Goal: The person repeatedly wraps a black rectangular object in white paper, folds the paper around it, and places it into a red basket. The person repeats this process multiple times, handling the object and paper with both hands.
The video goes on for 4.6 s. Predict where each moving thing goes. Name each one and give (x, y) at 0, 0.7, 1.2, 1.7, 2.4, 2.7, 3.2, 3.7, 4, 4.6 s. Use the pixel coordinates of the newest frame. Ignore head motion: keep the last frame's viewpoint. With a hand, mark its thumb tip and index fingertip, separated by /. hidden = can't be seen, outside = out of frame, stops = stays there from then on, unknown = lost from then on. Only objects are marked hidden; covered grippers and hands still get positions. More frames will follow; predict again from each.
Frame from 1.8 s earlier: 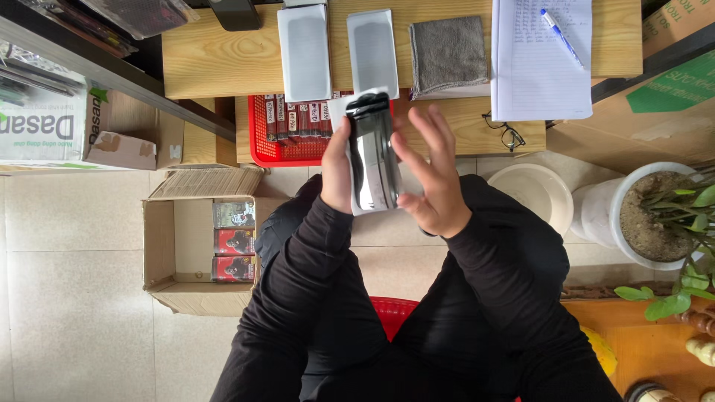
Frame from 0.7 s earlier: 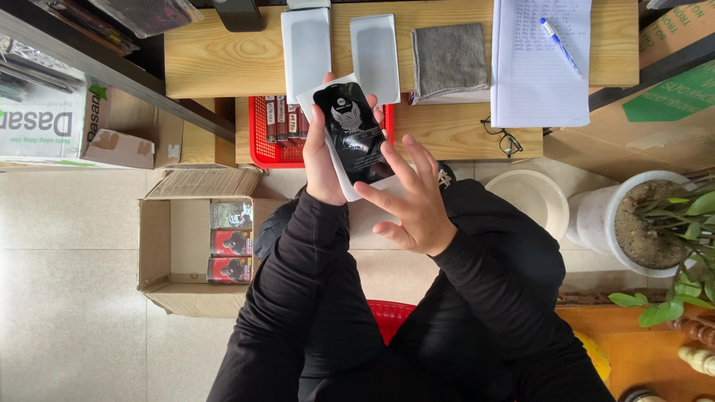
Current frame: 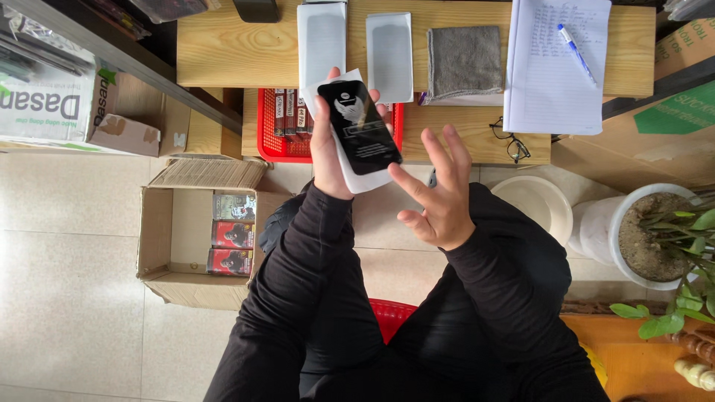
black glass screen protector: (359, 127) (388, 144) (421, 196) (406, 155) (458, 141) (453, 142) (447, 138) (494, 128) (513, 124) (446, 134)
white paper sleeve: (351, 136) (369, 145) (412, 173) (392, 141) (378, 135) (384, 131) (386, 127) (401, 119) (413, 134) (419, 151)
left hand: (319, 104)/(336, 77) (378, 127)/(383, 89) (441, 193)/(444, 137) (428, 150)/(397, 89) (385, 148)/(381, 115) (400, 137)/(408, 133) (392, 133)/(384, 136) (395, 139)/(386, 150) (401, 151)/(401, 140) (422, 158)/(421, 150)
right hand: (407, 224)/(391, 175) (399, 243)/(376, 197) (454, 185)/(431, 142) (403, 178)/(418, 124) (497, 149)/(436, 134) (493, 146)/(436, 136) (479, 143)/(432, 126) (495, 148)/(529, 93) (525, 134)/(576, 94) (440, 154)/(465, 115)

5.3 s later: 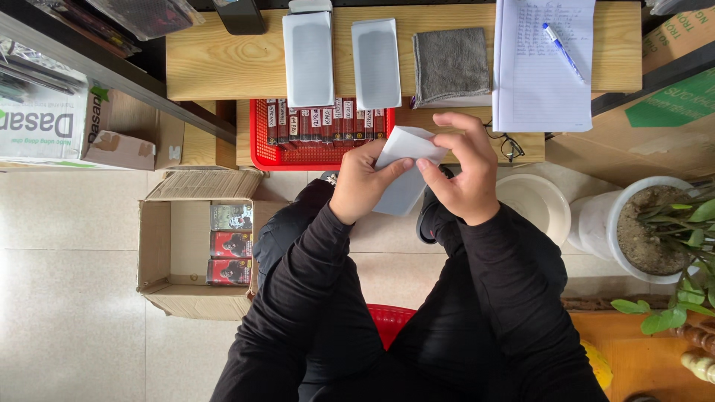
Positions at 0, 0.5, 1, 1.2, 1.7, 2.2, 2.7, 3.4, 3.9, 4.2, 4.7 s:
white paper sleeve: (406, 168) (364, 165) (400, 158) (414, 166) (418, 176) (421, 179) (397, 165) (397, 134) (405, 94) (416, 88) (308, 57)
left hand: (411, 167)/(407, 160) (331, 110)/(344, 127) (389, 145)/(377, 158) (403, 155)/(389, 165) (417, 169)/(403, 171) (416, 172)/(399, 173) (372, 125)/(378, 152) (373, 127)/(379, 150) (395, 155)/(388, 144) (383, 155)/(379, 129) (309, 83)/(294, 72)
right hand: (421, 161)/(434, 151) (364, 213)/(371, 228) (398, 172)/(408, 204) (428, 133)/(439, 173) (425, 130)/(434, 152) (459, 116)/(478, 159) (400, 157)/(401, 180) (406, 152)/(404, 180) (424, 139)/(416, 163) (431, 133)/(417, 153) (402, 148)/(394, 165)

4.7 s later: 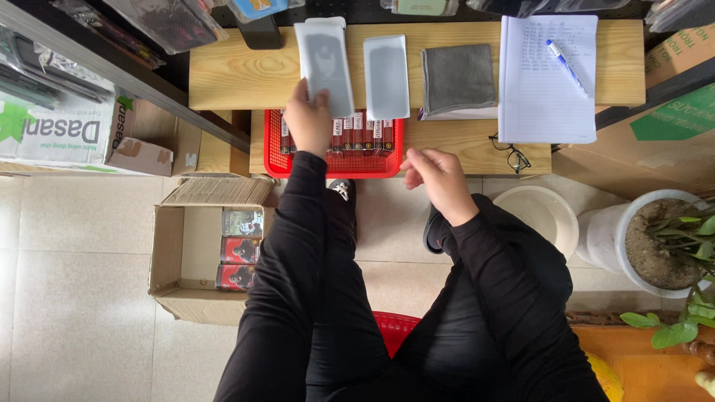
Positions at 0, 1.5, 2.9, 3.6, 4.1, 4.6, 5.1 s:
black glass screen protector: hidden hidden (399, 116) (387, 97) (449, 138) (513, 139) (459, 166)
white paper sleeve: (387, 77) (384, 74) (386, 167) (399, 159) (448, 196) (471, 218) (466, 211)
left hand: (323, 94)/(309, 84) (382, 112)/(383, 127) (385, 137)/(428, 152) (368, 138)/(421, 146) (415, 170)/(435, 177) (443, 211)/(488, 209) (421, 177)/(479, 191)
right hand: (411, 155)/(403, 171) (416, 155)/(413, 167) (386, 199)/(389, 200) (390, 198)/(390, 202) (495, 154)/(449, 111) (587, 116)/(549, 89) (516, 128)/(473, 109)

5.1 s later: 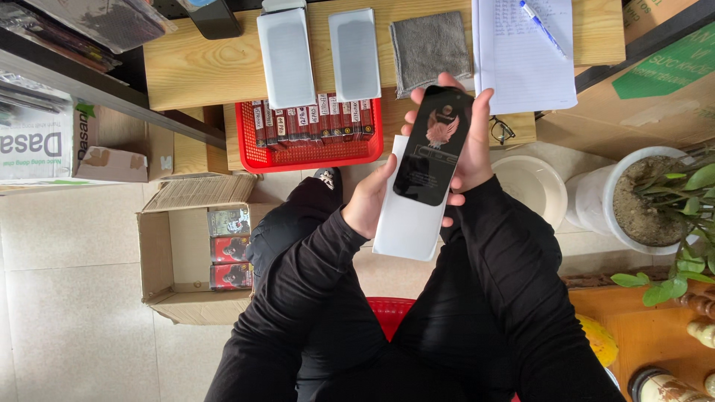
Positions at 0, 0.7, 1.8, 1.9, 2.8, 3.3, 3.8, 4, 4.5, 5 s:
black glass screen protector: (433, 145) (403, 182) (344, 142) (335, 138) (351, 147) (372, 162) (361, 156) (382, 170) (389, 176) (374, 164)
white paper sleeve: (409, 210) (398, 197) (340, 151) (332, 147) (346, 156) (366, 167) (356, 164) (374, 173) (382, 178) (370, 169)
left hand: (392, 162)/(454, 171) (383, 152)/(429, 158) (314, 116)/(352, 107) (300, 110)/(342, 100) (321, 124)/(365, 119) (355, 137)/(386, 134) (329, 117)/(387, 122) (359, 139)/(393, 140) (368, 144)/(395, 140) (345, 134)/(391, 131)
right hand: (489, 99)/(443, 83) (435, 138)/(398, 112) (346, 224)/(325, 180) (342, 231)/(321, 189) (361, 215)/(333, 183) (396, 191)/(382, 127) (361, 217)/(336, 175) (382, 201)/(361, 150) (389, 186)/(379, 122) (398, 174)/(397, 102)

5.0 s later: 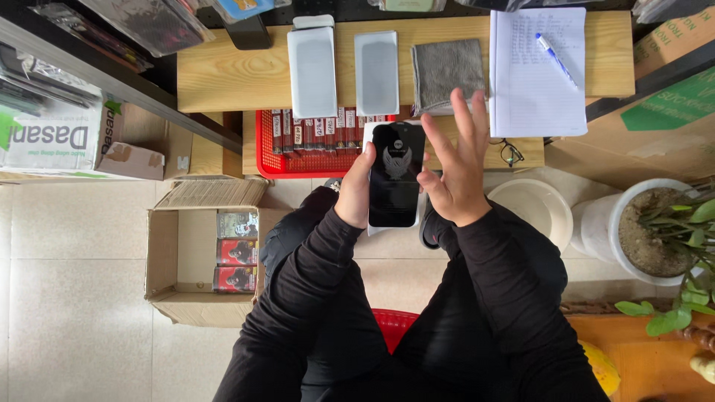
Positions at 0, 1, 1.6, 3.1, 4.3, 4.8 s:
black glass screen protector: (395, 175) (329, 125) (333, 137) (406, 199) (454, 140) (445, 151)
white paper sleeve: (391, 180) (333, 134) (334, 144) (397, 180) (376, 155) (384, 161)
left hand: (371, 145)/(414, 146) (289, 106)/(311, 78) (296, 119)/(313, 88) (420, 179)/(427, 136) (368, 135)/(389, 116) (383, 133)/(401, 151)
right hand: (419, 186)/(423, 119) (384, 224)/(365, 178) (387, 218)/(370, 178) (426, 192)/(413, 146) (488, 144)/(444, 120) (481, 156)/(429, 140)

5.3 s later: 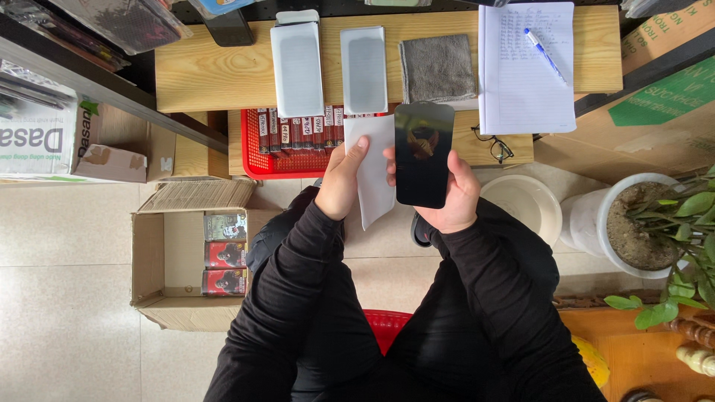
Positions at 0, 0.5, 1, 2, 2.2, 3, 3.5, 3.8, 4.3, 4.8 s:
black glass screen protector: (423, 155) (421, 152) (415, 155) (416, 156) (417, 158) (386, 158) (366, 162) (367, 165) (368, 166) (371, 153)
white paper sleeve: (372, 168) (375, 170) (371, 169) (358, 155) (365, 158) (372, 153) (356, 165) (358, 167) (360, 168) (360, 158)
left hand: (377, 139)/(396, 156) (377, 141)/(394, 157) (375, 137)/(393, 150) (348, 126)/(363, 137) (357, 136)/(365, 147) (381, 152)/(381, 124) (328, 133)/(391, 129) (334, 137)/(392, 137) (335, 133)/(388, 134) (350, 139)/(384, 121)
right hand: (457, 157)/(403, 148) (452, 154)/(408, 140) (441, 160)/(411, 131) (443, 160)/(414, 126) (445, 165)/(415, 132) (374, 189)/(412, 129) (434, 152)/(431, 126) (425, 153)/(415, 135) (421, 153)/(407, 139) (416, 157)/(416, 132)

